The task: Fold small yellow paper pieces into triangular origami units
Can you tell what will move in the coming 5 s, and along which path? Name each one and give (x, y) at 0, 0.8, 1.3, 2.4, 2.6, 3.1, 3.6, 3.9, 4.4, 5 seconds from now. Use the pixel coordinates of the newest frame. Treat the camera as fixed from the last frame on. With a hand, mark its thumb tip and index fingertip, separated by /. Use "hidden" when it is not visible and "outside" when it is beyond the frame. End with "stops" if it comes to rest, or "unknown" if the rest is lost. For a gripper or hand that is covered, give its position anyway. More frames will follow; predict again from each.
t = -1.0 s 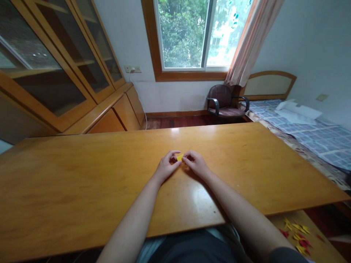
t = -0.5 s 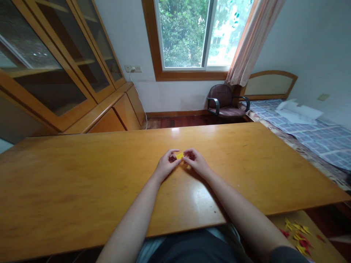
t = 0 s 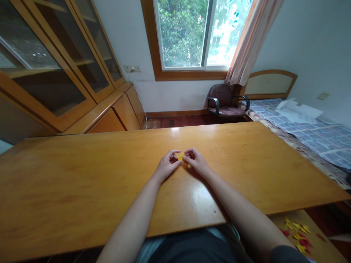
left hand: (181, 161)/(180, 153) (181, 160)/(180, 152) (181, 161)/(181, 153) (182, 163)/(182, 152) (182, 163)/(182, 152) (184, 164)/(183, 152) (180, 159)/(180, 158) stops

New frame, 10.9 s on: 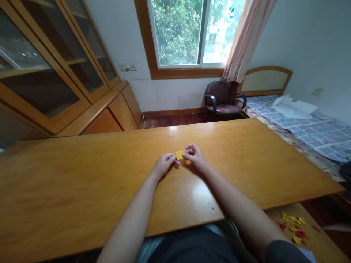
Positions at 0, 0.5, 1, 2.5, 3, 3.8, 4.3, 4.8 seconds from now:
right hand: (183, 155)/(187, 150) (181, 158)/(182, 151) (183, 156)/(185, 150) (181, 158)/(179, 153) (181, 157)/(181, 154) (183, 156)/(181, 150) (182, 156)/(180, 152) (183, 157)/(179, 153)

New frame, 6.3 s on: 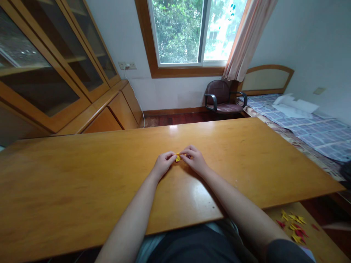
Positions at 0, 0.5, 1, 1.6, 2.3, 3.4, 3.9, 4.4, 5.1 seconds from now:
left hand: (177, 156)/(178, 160) (177, 156)/(178, 159) (177, 155)/(178, 159) (177, 154)/(179, 159) (177, 155)/(180, 158) (175, 153)/(178, 157) (176, 153)/(178, 159) (177, 155)/(178, 152) (177, 157)/(178, 150)
right hand: (182, 156)/(180, 155) (182, 157)/(178, 156) (182, 158)/(178, 156) (183, 157)/(179, 156) (181, 156)/(180, 156) (181, 157)/(182, 148) stops

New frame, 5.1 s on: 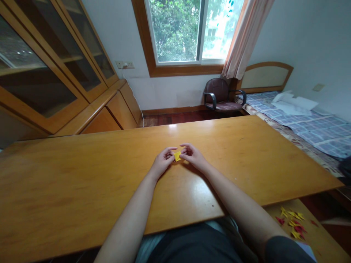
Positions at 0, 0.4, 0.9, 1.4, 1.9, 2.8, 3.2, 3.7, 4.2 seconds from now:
left hand: (176, 157)/(177, 150) (178, 158)/(179, 155) (180, 160)/(180, 159) (176, 156)/(177, 156) (176, 155)/(175, 155) (176, 157)/(177, 157) stops
right hand: (180, 156)/(180, 147) (181, 155)/(182, 146) (182, 154)/(183, 146) (179, 157)/(179, 156) stops

